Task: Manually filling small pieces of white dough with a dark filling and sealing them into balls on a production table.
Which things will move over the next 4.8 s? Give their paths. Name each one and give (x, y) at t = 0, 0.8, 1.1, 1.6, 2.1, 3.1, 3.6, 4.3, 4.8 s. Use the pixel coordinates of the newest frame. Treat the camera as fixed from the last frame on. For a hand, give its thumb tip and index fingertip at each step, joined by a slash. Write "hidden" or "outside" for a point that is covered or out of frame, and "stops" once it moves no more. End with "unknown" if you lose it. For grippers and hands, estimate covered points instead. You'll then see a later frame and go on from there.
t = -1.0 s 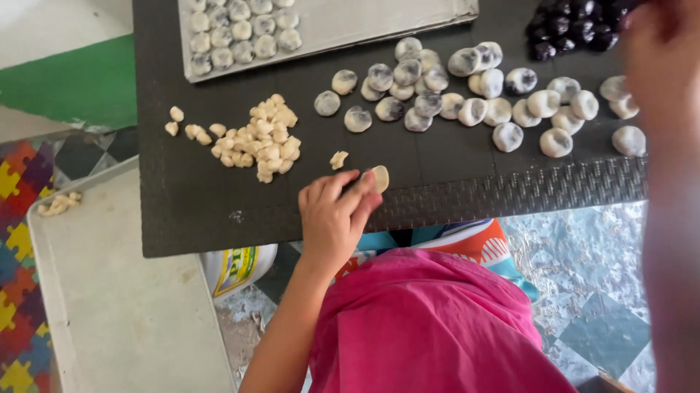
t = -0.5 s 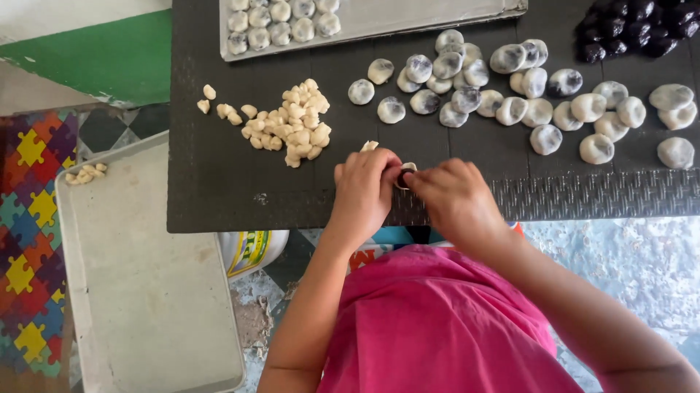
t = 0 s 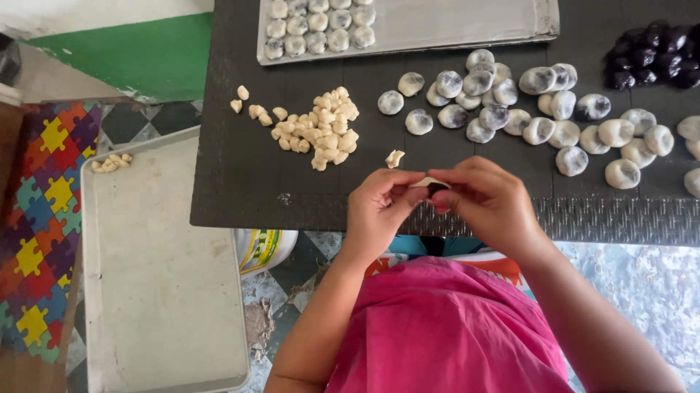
white dough piece: (429, 182) (437, 190) (439, 192) (439, 197) (598, 176) stops
white dough piece: (395, 158) (395, 158) (395, 158) (427, 174) (467, 194) (447, 181) (442, 183) (441, 183) (448, 181)
dark filling ball: hidden hidden hidden hidden hidden hidden (466, 174) (450, 189) hidden
left hand: (427, 193)/(422, 174) (442, 192)/(438, 186) (428, 183)/(431, 165) (409, 169)/(402, 151) (463, 201)/(464, 181) (453, 213)/(448, 172) (441, 178)/(436, 178) (436, 190)/(434, 172) (454, 189)/(452, 172)
right hand: (431, 199)/(435, 176) (450, 187)/(439, 175) (437, 187)/(438, 165) (438, 199)/(444, 183) (492, 202)/(496, 184) (596, 77)/(649, 69) (465, 180)/(467, 168) (441, 196)/(449, 174) (452, 184)/(446, 176)

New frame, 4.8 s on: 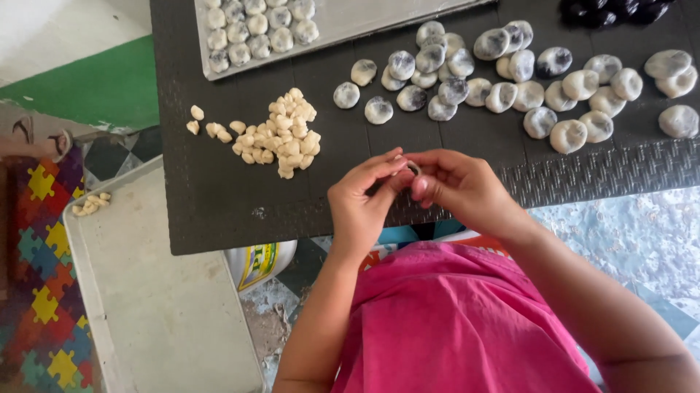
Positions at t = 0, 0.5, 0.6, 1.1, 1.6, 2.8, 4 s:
white dough piece: (413, 169) (412, 182) (415, 181) (410, 182) (559, 86) stops
white dough piece: hidden hidden hidden hidden (306, 154) (423, 160) (421, 161)
left hand: (418, 179)/(411, 161) (417, 185)/(401, 162) (422, 192)/(402, 157) (305, 167)/(295, 155) (307, 166)/(307, 158) (423, 188)/(415, 152) (412, 161)/(411, 158)
right hand: (417, 172)/(411, 164) (414, 176)/(412, 164) (408, 179)/(409, 156) (403, 187)/(403, 169) (481, 146)/(483, 132) unknown

